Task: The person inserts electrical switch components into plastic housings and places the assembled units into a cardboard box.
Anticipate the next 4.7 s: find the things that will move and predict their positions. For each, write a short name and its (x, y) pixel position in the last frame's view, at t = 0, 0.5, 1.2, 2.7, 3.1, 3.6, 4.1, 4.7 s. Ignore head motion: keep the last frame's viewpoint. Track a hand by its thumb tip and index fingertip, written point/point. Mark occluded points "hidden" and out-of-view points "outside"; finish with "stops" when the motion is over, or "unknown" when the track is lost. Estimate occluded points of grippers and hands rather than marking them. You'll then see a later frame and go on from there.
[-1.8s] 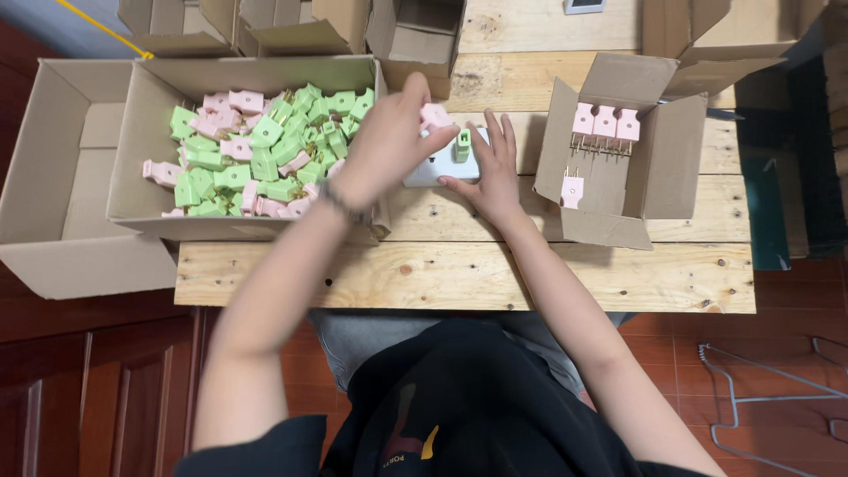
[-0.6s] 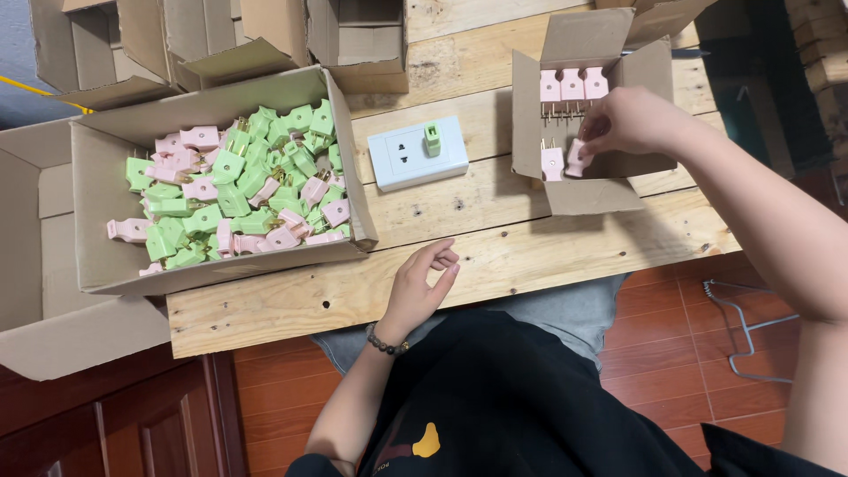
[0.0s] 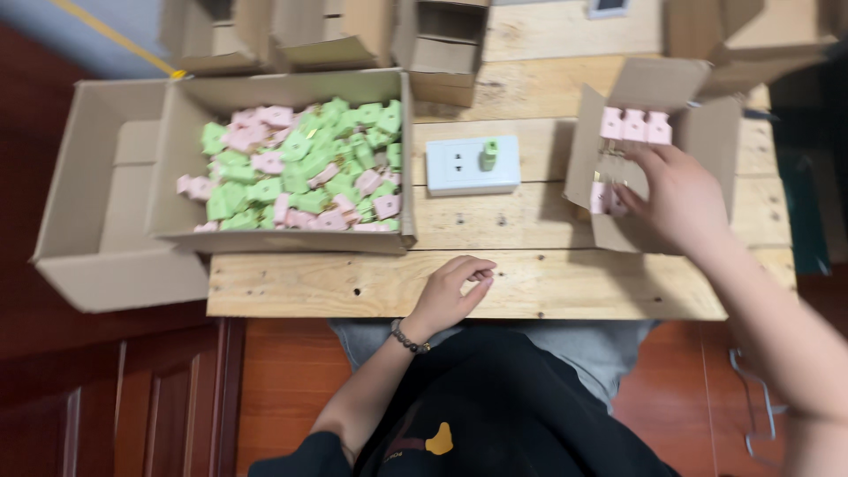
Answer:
pink plug: hidden hidden hidden (530, 188) (525, 171) (547, 191) (530, 181) (529, 178)
left hand: (487, 279)/(493, 266) (299, 128)/(300, 116) (271, 141)/(268, 117) (511, 179)/(529, 141) (493, 186)/(498, 157) (513, 199)/(520, 159) (509, 171)/(522, 138) (503, 169)/(511, 140)
right hand: (617, 197)/(620, 163) (492, 291)/(488, 286) (495, 286)/(492, 287) (527, 227)/(547, 189) (538, 186)/(553, 138) (552, 222)/(578, 164) (527, 221)/(551, 187) (538, 216)/(557, 170)

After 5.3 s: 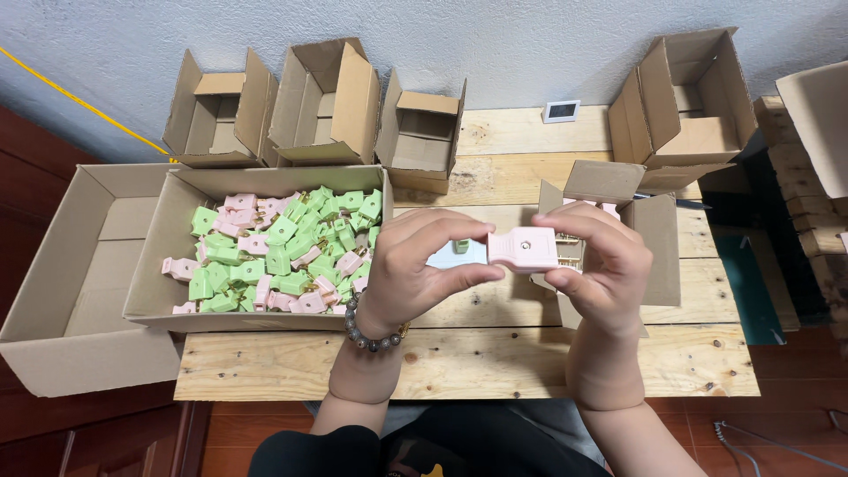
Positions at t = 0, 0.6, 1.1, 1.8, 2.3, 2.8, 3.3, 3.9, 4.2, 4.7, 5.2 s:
pink plug: (525, 248) (513, 243) (511, 250) (505, 237) (510, 250) (520, 258) (509, 257) (512, 251) (515, 250) (504, 261) (521, 242)
left hand: (499, 265)/(491, 226) (490, 241)/(496, 213) (515, 269)/(510, 218) (496, 247)/(489, 204) (505, 276)/(492, 224) (507, 280)/(500, 227) (504, 258)/(509, 224) (497, 271)/(490, 232) (494, 258)/(504, 223) (514, 283)/(507, 246) (497, 265)/(494, 217)
right hand: (543, 274)/(546, 219) (521, 277)/(538, 236) (537, 256)/(521, 209) (531, 257)/(533, 213) (534, 266)/(539, 227) (533, 276)/(549, 233) (506, 292)/(524, 263) (529, 265)/(536, 223) (527, 276)/(547, 239) (505, 259)/(493, 224) (537, 256)/(553, 217)

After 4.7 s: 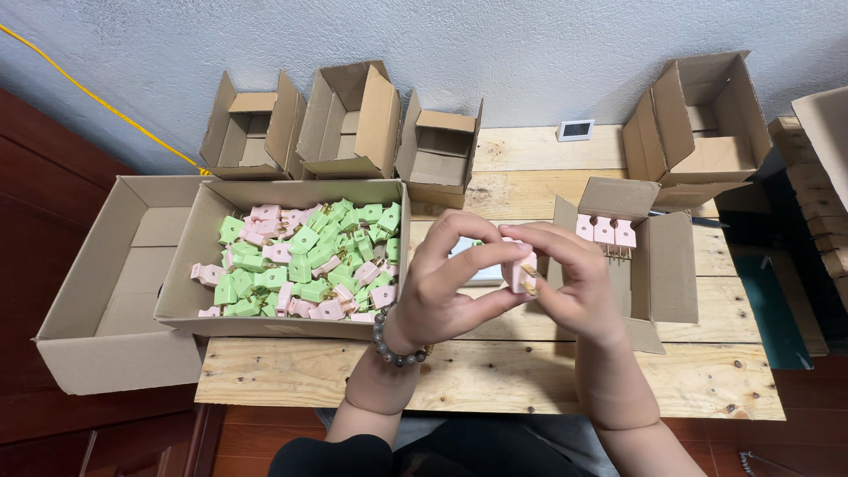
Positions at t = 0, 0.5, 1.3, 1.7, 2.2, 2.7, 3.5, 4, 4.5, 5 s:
pink plug: (519, 266) (535, 250) (515, 258) (519, 246) (491, 209) (446, 241) (449, 238) (451, 236) (450, 245) hidden
left hand: (529, 287)/(523, 250) (514, 269)/(511, 224) (516, 273)/(516, 245) (510, 265)/(505, 216) (501, 228)/(485, 188) (445, 242)/(437, 235) (457, 229)/(459, 233) (455, 249)/(450, 230) (440, 238)/(458, 249) (450, 235)/(452, 241)
right hand: (520, 266)/(509, 233) (552, 264)/(567, 228) (524, 253)/(515, 219) (544, 252)/(549, 215) (469, 258)/(484, 230) (456, 268)/(482, 215) (456, 266)/(475, 224) stops

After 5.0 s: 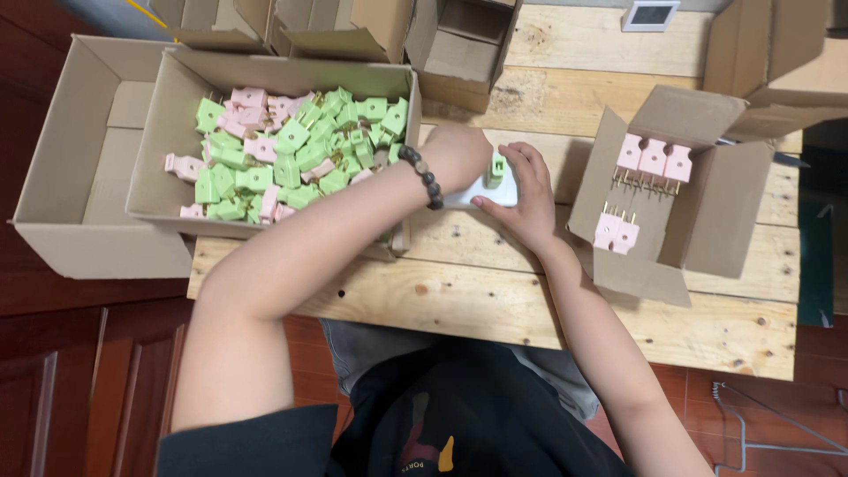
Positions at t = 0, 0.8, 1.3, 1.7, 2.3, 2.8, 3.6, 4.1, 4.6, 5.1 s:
pink plug: hidden hidden hidden (505, 218) (696, 234) (630, 236) stops
pink plug: (260, 148) (260, 148) (260, 148) (260, 148) (260, 148) (260, 148) (260, 148) (261, 151) (263, 154) (255, 124)
left hand: (465, 159)/(466, 167) (460, 185)/(460, 169) (457, 186)/(459, 154) (503, 248)/(510, 207) (521, 294)/(542, 278) (517, 288)/(528, 281) (516, 288)/(527, 280) (288, 151)/(312, 117) (266, 156)/(270, 139) (254, 132)/(250, 103)
right hand: (471, 198)/(500, 148) (470, 199)/(498, 148) (467, 202)/(497, 151) (493, 243)/(528, 199) (690, 244)/(721, 214) (636, 231)/(631, 225) (579, 252)/(594, 233) (437, 300)/(421, 282) (444, 267)/(425, 251) (462, 274)/(448, 261)

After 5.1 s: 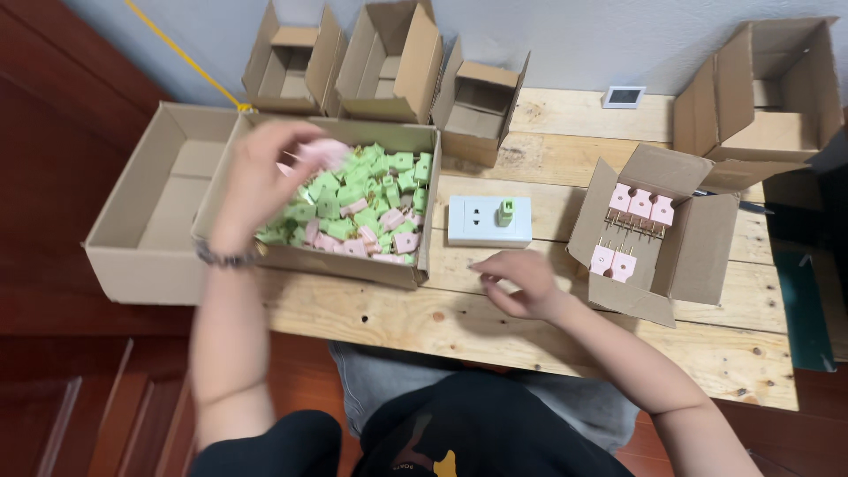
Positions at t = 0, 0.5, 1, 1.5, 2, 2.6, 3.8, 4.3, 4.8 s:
pink plug: (322, 154) (549, 235) (561, 200) (574, 209) (574, 216) (566, 224) (574, 219) (559, 227) (564, 225)
left hand: (321, 159)/(321, 138) (534, 260)/(543, 215) (543, 205)/(559, 162) (555, 203)/(577, 154) (549, 198)/(564, 166) (548, 203)/(562, 175) (546, 207)/(553, 181) (557, 226)/(562, 173) (560, 234)/(571, 185)
right hand: (482, 283)/(470, 270) (552, 253)/(585, 214) (573, 229)/(606, 186) (565, 235)/(599, 194) (562, 244)/(598, 203) (555, 253)/(583, 216) (567, 248)/(591, 204) (558, 252)/(581, 210) (557, 239)/(574, 182)

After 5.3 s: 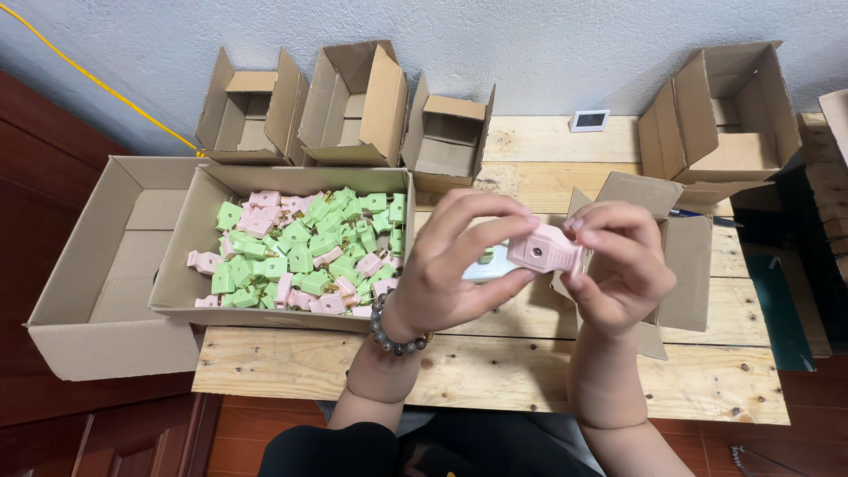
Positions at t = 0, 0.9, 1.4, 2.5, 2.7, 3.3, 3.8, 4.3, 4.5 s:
pink plug: (545, 250) (547, 258) (540, 246) (557, 245) (543, 251) (541, 252) (456, 209) hidden hidden
left hand: (537, 271)/(541, 230) (529, 268)/(536, 231) (526, 262)/(532, 232) (530, 263)/(531, 230) (526, 248)/(535, 217) (546, 290)/(541, 219) (481, 220)/(466, 195) (457, 249)/(456, 235) (467, 243)/(465, 230)
right hand: (562, 281)/(579, 237) (557, 276)/(580, 259) (553, 267)/(577, 231) (578, 255)/(584, 210) (554, 286)/(577, 253) (534, 278)/(568, 244) (465, 250)/(507, 202) (455, 262)/(474, 210) (455, 269)/(474, 217)

